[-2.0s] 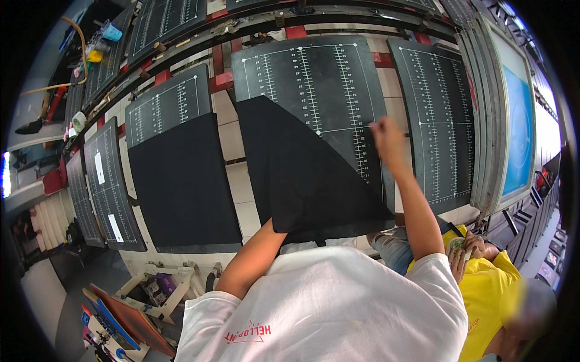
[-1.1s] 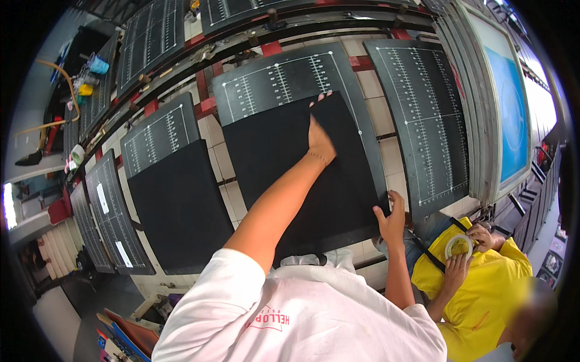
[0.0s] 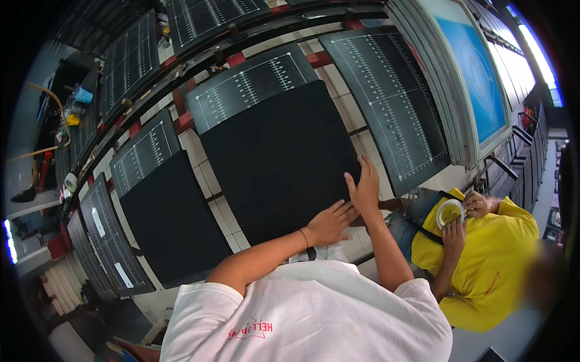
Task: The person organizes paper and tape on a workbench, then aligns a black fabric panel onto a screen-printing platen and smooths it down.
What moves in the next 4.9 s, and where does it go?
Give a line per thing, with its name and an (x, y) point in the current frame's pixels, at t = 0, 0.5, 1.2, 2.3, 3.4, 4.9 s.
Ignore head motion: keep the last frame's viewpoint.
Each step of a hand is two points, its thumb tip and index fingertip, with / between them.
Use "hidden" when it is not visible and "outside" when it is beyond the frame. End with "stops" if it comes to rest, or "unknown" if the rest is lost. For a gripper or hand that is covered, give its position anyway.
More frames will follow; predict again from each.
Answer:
left hand: (348, 230)/(355, 204) (333, 225)/(335, 197) (223, 137)/(203, 130) (260, 220)/(241, 210) (279, 138)/(259, 121) (330, 148)/(324, 136)
right hand: (354, 173)/(366, 159) (317, 146)/(323, 120) (300, 100)/(309, 78) (268, 229)/(259, 205) (309, 124)/(321, 101) (344, 150)/(345, 143)

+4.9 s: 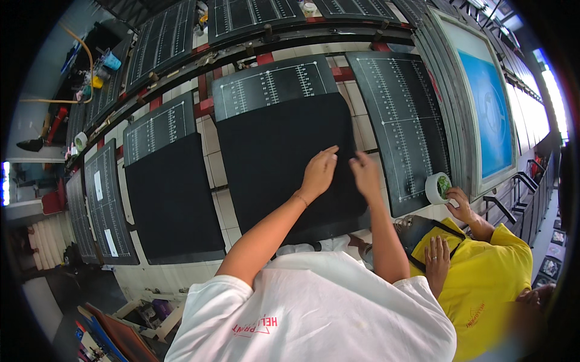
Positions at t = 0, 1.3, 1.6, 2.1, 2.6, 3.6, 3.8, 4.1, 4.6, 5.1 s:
black fabric panel: (292, 165) (279, 167) (282, 165) (297, 165) (303, 167) (280, 159) stops
left hand: (338, 158)/(335, 145) (339, 192)/(333, 193) (342, 198)/(337, 199) (354, 161)/(357, 159) (341, 102)/(343, 100) (274, 131)/(256, 115) (333, 171)/(324, 149) (270, 206)/(254, 188) (264, 214)/(244, 199) (163, 226)/(148, 224)
right hand: (352, 162)/(354, 156) (372, 169)/(374, 163) (352, 171)/(360, 153) (374, 186)/(374, 187) (374, 197)/(379, 198) (332, 150)/(347, 131) (350, 192)/(365, 174) (312, 200)/(327, 177) (299, 114)/(314, 97) (186, 204)/(180, 181)

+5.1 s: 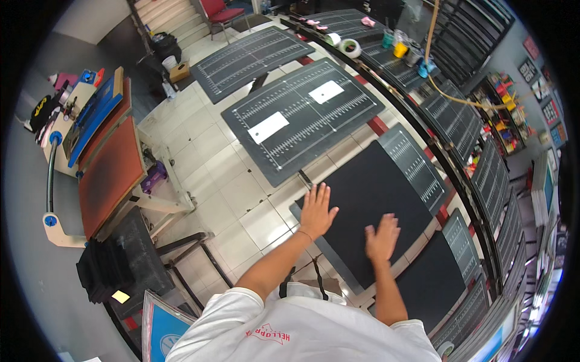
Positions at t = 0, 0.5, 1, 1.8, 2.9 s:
left hand: (336, 208)/(327, 187) (340, 209)/(330, 190) (180, 143)/(181, 142) (136, 157)/(127, 161) (183, 35)/(187, 35)
right hand: (370, 228)/(389, 215) (379, 162)/(398, 164) (312, 153)/(328, 144) (177, 101)/(177, 97) (221, 66)/(227, 70)

